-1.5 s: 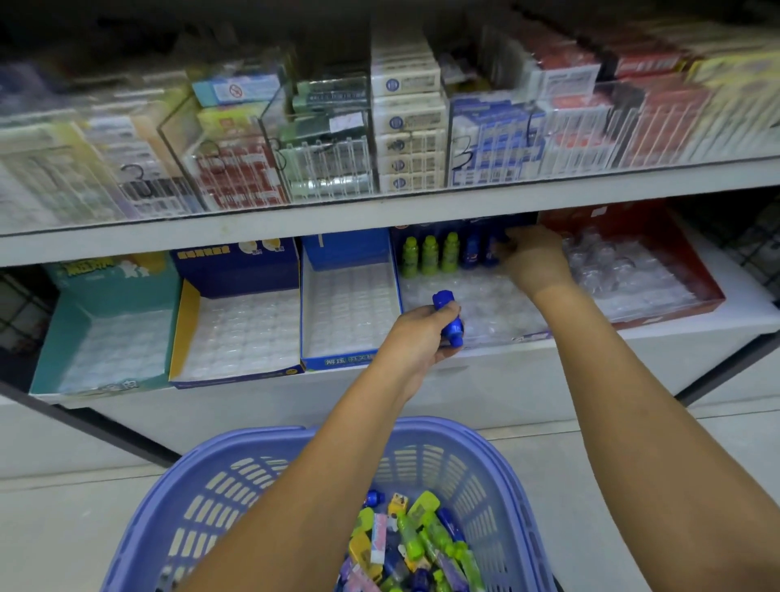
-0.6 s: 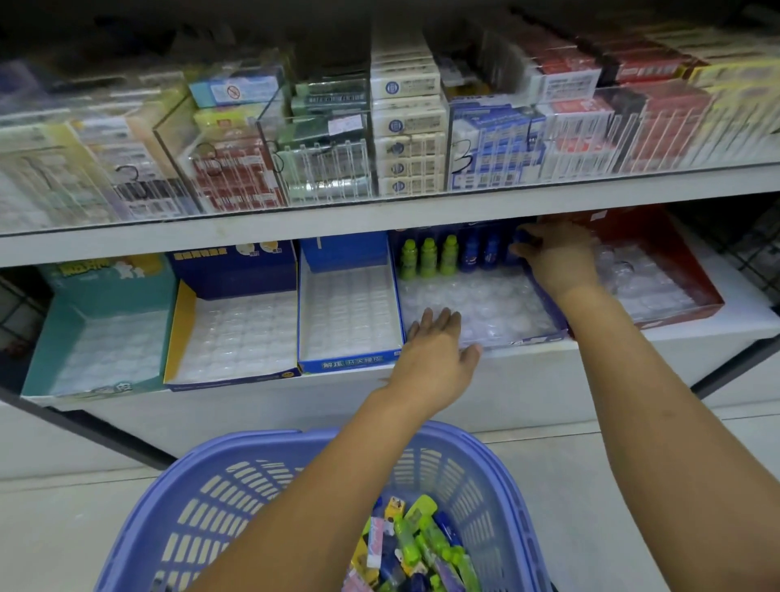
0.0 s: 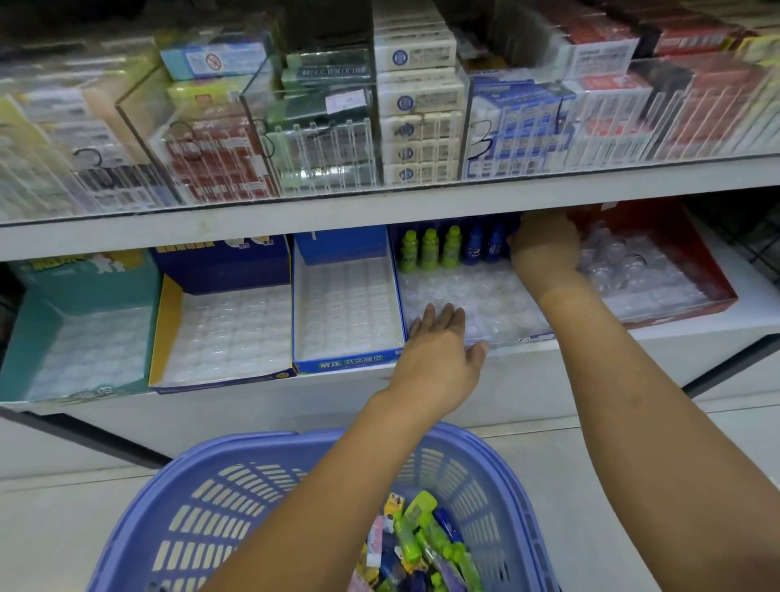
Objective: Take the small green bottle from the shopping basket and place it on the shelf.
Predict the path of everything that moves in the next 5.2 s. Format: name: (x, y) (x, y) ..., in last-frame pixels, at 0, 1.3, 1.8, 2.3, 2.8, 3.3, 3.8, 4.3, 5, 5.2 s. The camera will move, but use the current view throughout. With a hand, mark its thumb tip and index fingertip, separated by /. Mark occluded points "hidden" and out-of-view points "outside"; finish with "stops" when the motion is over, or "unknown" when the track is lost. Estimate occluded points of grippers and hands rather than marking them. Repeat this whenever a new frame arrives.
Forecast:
small green bottle: hidden hidden (411, 520) (428, 491) (400, 402) (463, 250) (416, 253) (411, 266) stops
small green bottle: hidden hidden (375, 527) (386, 493) (359, 399) (323, 376) (322, 374) (322, 376) (386, 283) (447, 248)
small green bottle: hidden hidden hidden (380, 553) (343, 404) (304, 390) (302, 388) (302, 388) (326, 360) (329, 368)
left hand: (479, 336)/(458, 302) outside outside/(387, 583) (376, 553)/(378, 570) (337, 381)/(375, 383) (299, 370)/(335, 363) (297, 368)/(335, 360) (311, 377)/(338, 367) (345, 360)/(353, 345) (346, 370)/(360, 364)
right hand: (525, 234)/(528, 235) (378, 557)/(393, 534) (363, 530)/(370, 525) (374, 496)/(383, 494) (350, 360)/(361, 374) (466, 238)/(449, 231) (415, 259)/(417, 240) (414, 264)/(419, 254) (382, 286)/(391, 279) (456, 246)/(458, 246)

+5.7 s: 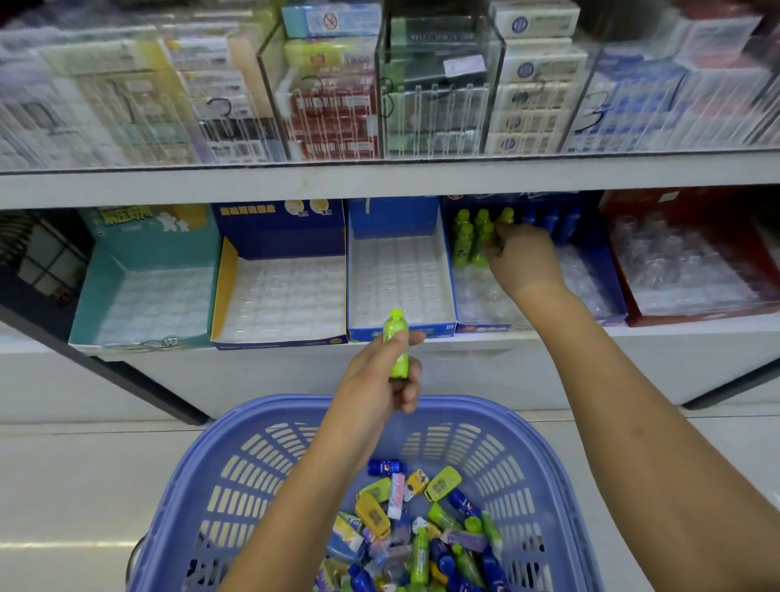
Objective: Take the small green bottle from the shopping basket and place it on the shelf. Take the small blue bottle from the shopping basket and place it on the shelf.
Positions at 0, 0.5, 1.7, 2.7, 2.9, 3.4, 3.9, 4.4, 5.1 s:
small green bottle: (396, 343) (462, 272) (506, 240) stops
small blue bottle: hidden hidden hidden (433, 508) (438, 494) (482, 300) (544, 230) (529, 244) (530, 243)
small blue bottle: hidden hidden hidden hidden (407, 499) (425, 320) (474, 312) (496, 325) (528, 246)
small blue bottle: hidden hidden hidden (358, 493) (373, 483) (400, 329) (448, 315) (471, 328) (480, 270)
left hand: (403, 335)/(429, 338) (475, 278)/(473, 255) (407, 483)/(423, 472) (378, 506)/(366, 523) (405, 475)/(417, 479) (427, 299)/(448, 307) (479, 296)/(493, 300) (506, 327)/(513, 316) (516, 268)/(513, 268)
right hand: (493, 235)/(495, 246) (469, 266)/(462, 247) (431, 482)/(442, 468) (426, 534)/(424, 521) (414, 485)/(401, 481) (472, 314)/(493, 288) (541, 228)/(552, 211) (522, 244)/(537, 232) (537, 233)/(543, 216)

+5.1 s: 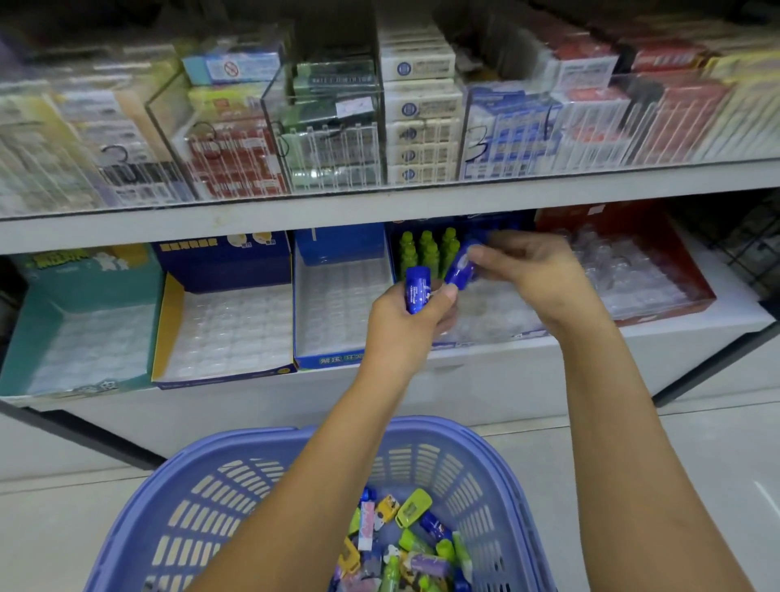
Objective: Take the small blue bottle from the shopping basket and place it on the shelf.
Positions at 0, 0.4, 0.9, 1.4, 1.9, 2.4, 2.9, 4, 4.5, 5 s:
small blue bottle: (463, 265) (497, 255) stops
small blue bottle: (417, 290) (422, 307) (431, 296) (453, 277) (523, 250) stops
small green bottle: hidden hidden hidden hidden hidden hidden hidden (451, 562) (423, 506) (437, 393)
small green bottle: hidden hidden hidden hidden hidden hidden hidden (419, 566) (395, 516) (403, 379)
small green bottle: hidden hidden hidden hidden hidden hidden hidden hidden (369, 556) (397, 442)
left hand: (451, 287)/(449, 287) (447, 301)/(449, 311) (452, 296)/(449, 305) (450, 272)/(455, 294) (478, 372)/(468, 314) (476, 371)/(469, 313) outside/(365, 578) outside/(393, 521) (387, 535)/(395, 511) (410, 374)/(424, 378)
right hand: (468, 252)/(473, 235) (500, 250)/(509, 229) (494, 260)/(493, 234) (437, 295)/(438, 272) (523, 252)/(528, 225) (513, 255)/(521, 225) (420, 589)/(438, 567) outside/(447, 557) (399, 534)/(416, 513) (394, 411)/(423, 406)

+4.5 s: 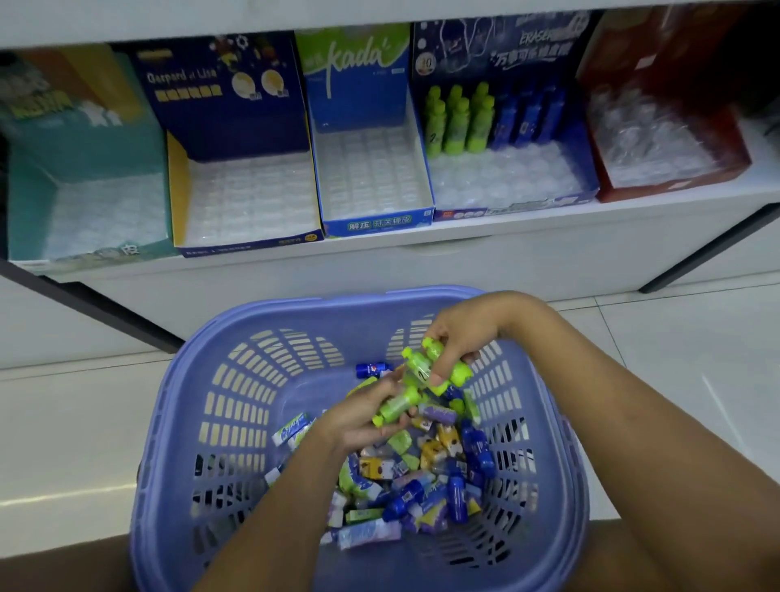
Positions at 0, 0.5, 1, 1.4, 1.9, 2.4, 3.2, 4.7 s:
small green bottle: (448, 363) (475, 249) (493, 122) (441, 143) (441, 140) stops
small green bottle: (424, 370) (440, 237) (419, 178) (401, 174) (412, 178) (470, 133) (466, 142) hidden
small green bottle: hidden hidden hidden (382, 201) (384, 200) (391, 188) (409, 186) hidden
small green bottle: (396, 406) (432, 297) (432, 228) (419, 228) (425, 237) (431, 227) (433, 246) (396, 166)
left hand: (412, 391)/(418, 372) (453, 226)/(461, 237) (442, 166)/(447, 177) (425, 160)/(422, 166) (437, 166)/(418, 159) (421, 149)/(415, 121) (436, 172)/(429, 197) (441, 142)/(417, 146)
right hand: (429, 382)/(442, 367) (436, 263)/(461, 261) (483, 123)/(500, 96) (432, 143)/(441, 115) (431, 131)/(457, 117) (468, 115)/(478, 101) (467, 119)/(481, 112) (430, 182)/(425, 135)

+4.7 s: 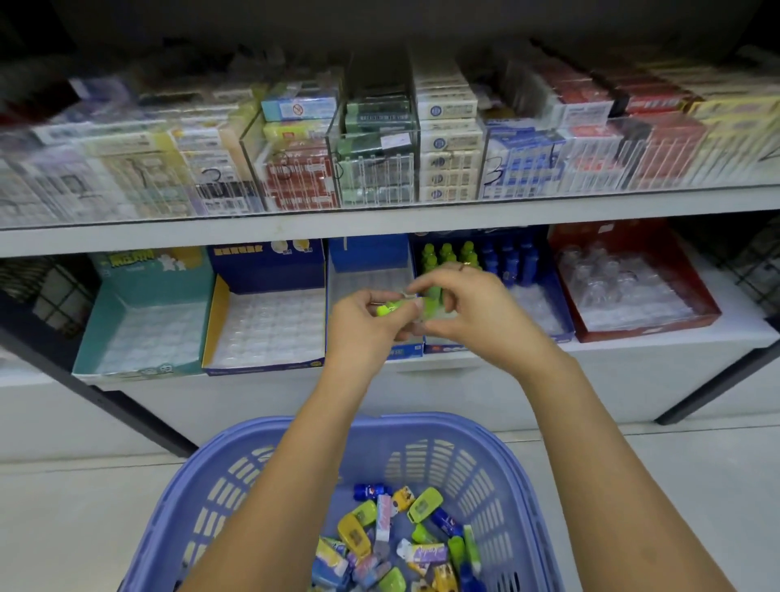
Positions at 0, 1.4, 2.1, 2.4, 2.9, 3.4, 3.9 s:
small green bottle: (390, 309) (435, 303) stops
small blue bottle: hidden hidden hidden hidden (437, 465) (507, 293) (500, 277)
small blue bottle: hidden hidden hidden hidden (411, 484) (431, 387) (452, 353)
small blue bottle: hidden hidden hidden hidden (388, 471) (400, 389) (423, 350)
small blue bottle: hidden hidden hidden hidden (374, 504) (386, 426) (412, 385)
left hand: (421, 298)/(403, 299) outside/(401, 586) outside outside (392, 460)/(427, 467) (406, 380)/(430, 375) (430, 339)/(454, 337)
right hand: (412, 329)/(409, 292) (433, 549)/(446, 533) outside outside/(466, 571) (381, 455)/(404, 453) (514, 292)/(490, 289) (496, 281)/(506, 259)

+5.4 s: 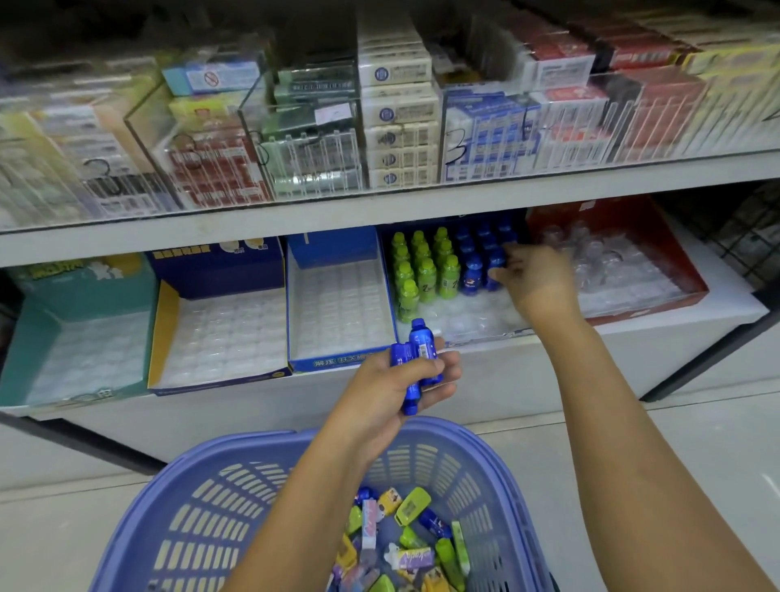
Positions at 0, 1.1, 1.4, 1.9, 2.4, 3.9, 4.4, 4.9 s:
small blue bottle: (424, 352) (521, 260) (517, 267) hidden hidden (518, 264) stops
small blue bottle: (405, 376) (408, 350) (421, 351) (430, 314) (525, 264) (528, 280) stops
left hand: (441, 363)/(447, 346) (402, 303)/(426, 338) (420, 325)/(442, 339) (406, 301)/(424, 311) (476, 349)/(461, 310) (332, 558)/(340, 538) (321, 557)/(321, 548) outside
right hand: (493, 270)/(499, 254) (519, 260)/(525, 240) (515, 265)/(519, 245) (468, 312)/(470, 276) (518, 266)/(529, 242) (416, 516)/(414, 520) (387, 565)/(416, 547) outside/(441, 579)

